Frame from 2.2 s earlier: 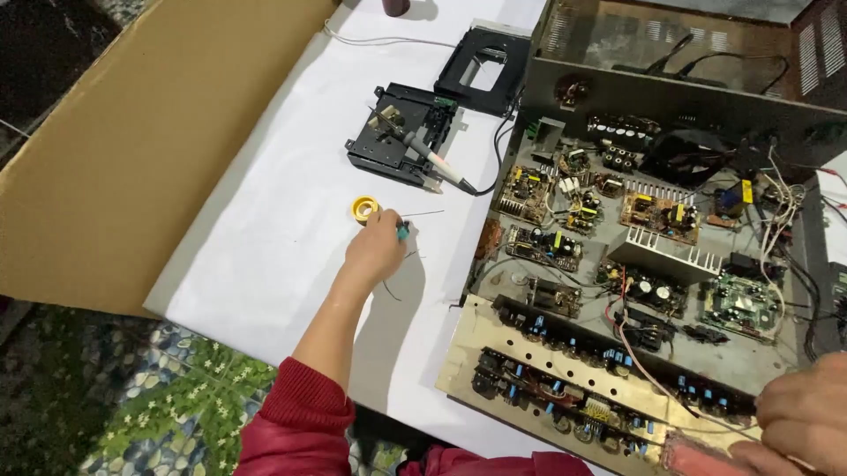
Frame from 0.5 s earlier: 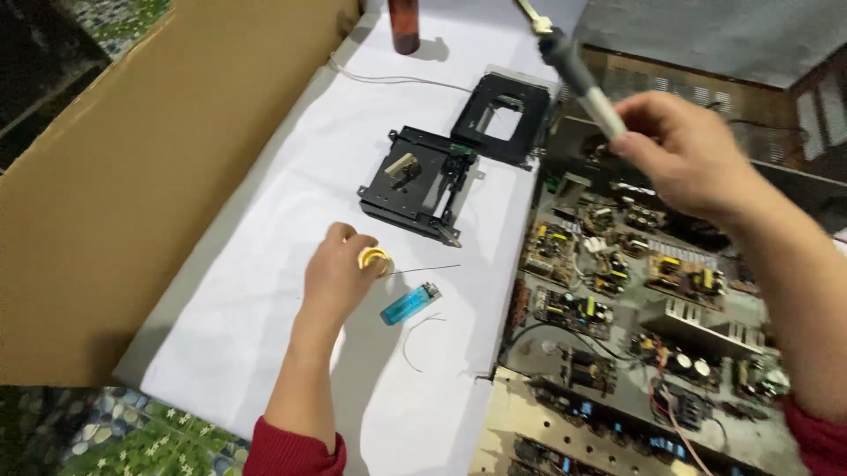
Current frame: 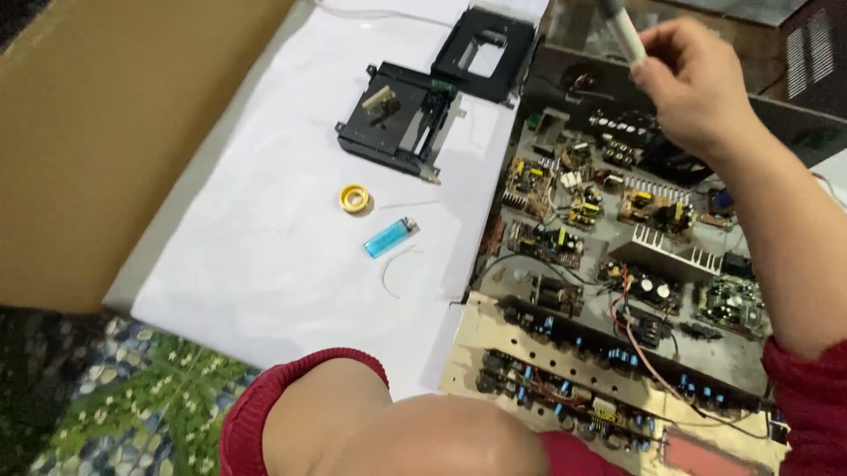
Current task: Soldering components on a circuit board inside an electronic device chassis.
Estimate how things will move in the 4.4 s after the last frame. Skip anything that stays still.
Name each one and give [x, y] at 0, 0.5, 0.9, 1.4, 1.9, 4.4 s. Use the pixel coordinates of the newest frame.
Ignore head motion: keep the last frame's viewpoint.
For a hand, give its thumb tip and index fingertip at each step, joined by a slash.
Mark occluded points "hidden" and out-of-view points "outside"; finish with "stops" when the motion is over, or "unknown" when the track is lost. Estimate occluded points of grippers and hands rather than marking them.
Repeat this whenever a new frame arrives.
grey and white soldering iron: [617, 13] [571, 1] [587, 14] outside outside [755, 253]
right hand: [639, 66]/[638, 55] [604, 45]/[598, 33] [632, 43]/[628, 30] outside outside [794, 224]/[764, 231]

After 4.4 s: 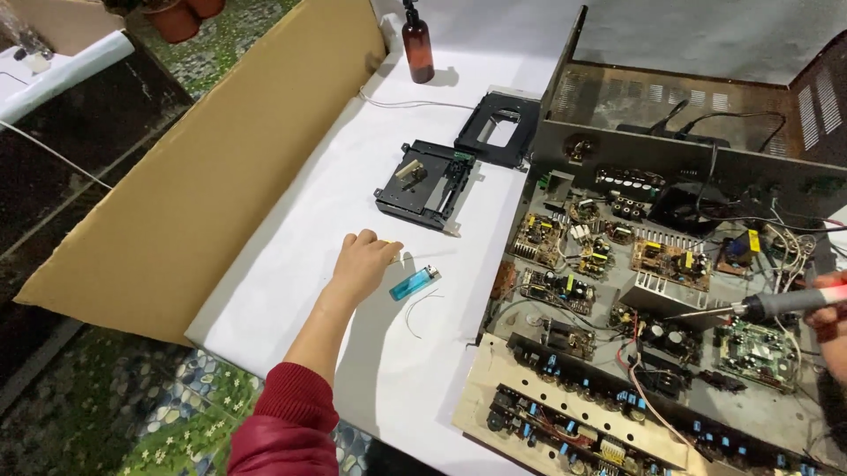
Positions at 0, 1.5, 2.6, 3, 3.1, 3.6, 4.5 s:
grey and white soldering iron: [799, 301] [792, 289] [834, 308] outside outside outside outside
yellow spool of solder wire: hidden [527, 269] [503, 240] hidden hidden hidden hidden
left hand: [381, 255]/[394, 253] [554, 272]/[550, 280] [531, 240]/[525, 257] [700, 269]/[666, 282] [747, 272]/[710, 285] [802, 281]/[780, 285] [797, 301]/[774, 307]
right hand: [838, 270]/[808, 278] [799, 263]/[821, 261] outside outside outside outside outside

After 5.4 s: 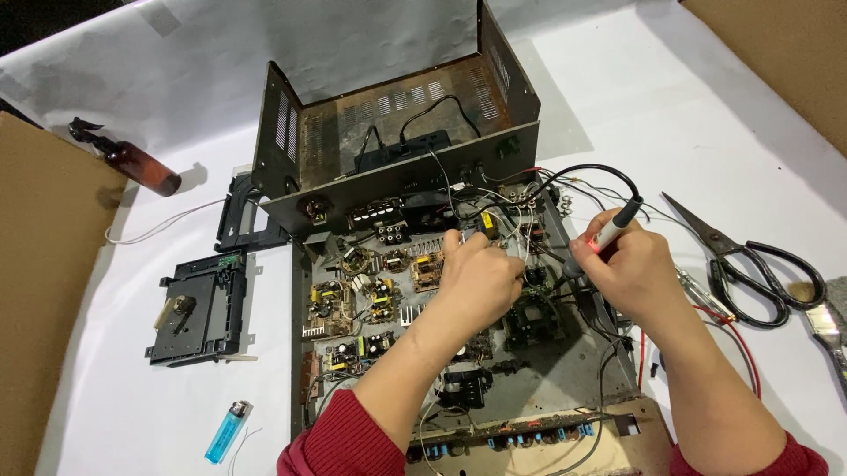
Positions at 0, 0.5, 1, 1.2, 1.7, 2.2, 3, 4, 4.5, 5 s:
grey and white soldering iron: [585, 251] [586, 252] [585, 251] [585, 251] [584, 253] [583, 251] [584, 253] [615, 248] [549, 296] [628, 233]
left hand: [514, 281]/[514, 279] [513, 283]/[512, 281] [513, 282]/[512, 280] [513, 283]/[512, 280] [515, 284]/[513, 280] [516, 286]/[512, 281] [509, 280]/[509, 278] [478, 277]/[472, 291] [476, 258]/[478, 265] [480, 262]/[478, 281]
right hand: [580, 244]/[592, 242] [581, 242]/[591, 240] [579, 243]/[591, 242] [578, 245]/[588, 243] [574, 245]/[584, 247] [573, 246]/[582, 248] [572, 245]/[580, 247] [610, 236]/[618, 252] [532, 292]/[535, 291] [619, 223]/[623, 237]

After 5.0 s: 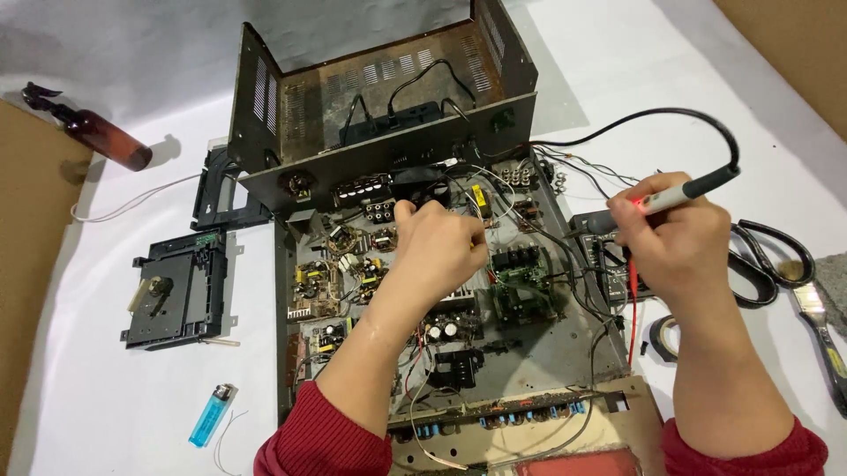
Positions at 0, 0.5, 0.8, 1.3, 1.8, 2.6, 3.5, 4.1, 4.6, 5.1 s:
grey and white soldering iron: [627, 212] [658, 204] [576, 235] [581, 235] [574, 259] [553, 260] [584, 240] [569, 231] stops
left hand: [473, 241]/[471, 261] [462, 272]/[457, 291] [462, 247]/[459, 260] [461, 241]/[465, 249] [463, 245]/[465, 256] [473, 262]/[469, 264] [478, 259]/[474, 261] [488, 261]/[482, 265] stops
right hand: [619, 200]/[621, 216] [654, 183]/[667, 185] [560, 236]/[567, 234] [568, 231]/[579, 228] [562, 252]/[573, 252] [545, 254]/[550, 249] [573, 229]/[582, 230] [557, 225]/[566, 231] stops

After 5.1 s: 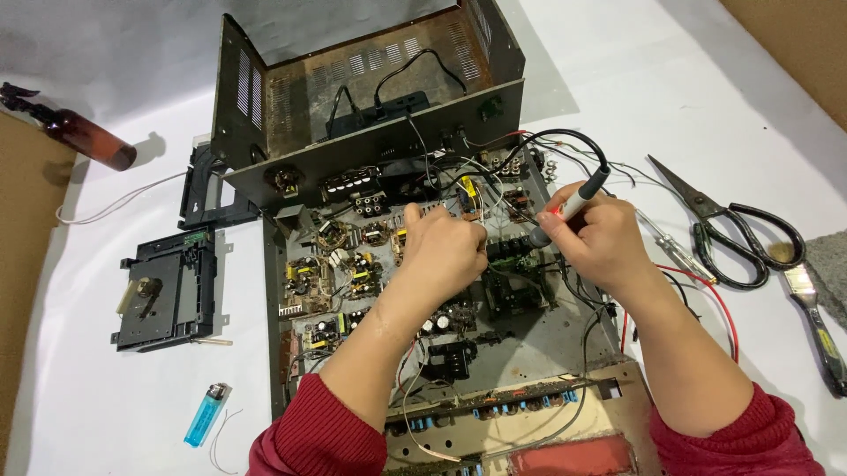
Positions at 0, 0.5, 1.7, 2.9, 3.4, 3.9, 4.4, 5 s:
right hand: [542, 214]/[552, 217] [542, 213]/[551, 217] [541, 214]/[547, 218] [537, 215]/[544, 216] [538, 215]/[543, 220] [544, 218]/[546, 220] [530, 226]/[534, 223] [528, 226]/[533, 222]

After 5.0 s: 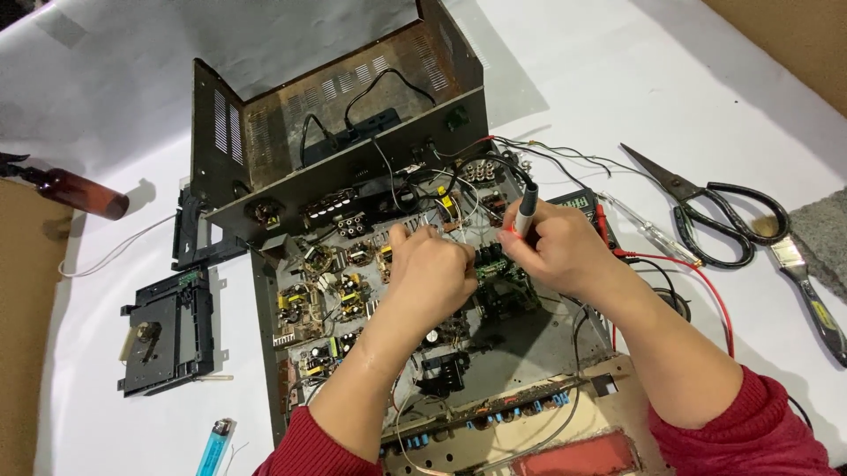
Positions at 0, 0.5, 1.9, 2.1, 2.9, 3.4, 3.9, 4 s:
left hand: [465, 274]/[462, 276] [466, 277]/[462, 273] [453, 282]/[445, 292] [452, 282]/[446, 291] stops

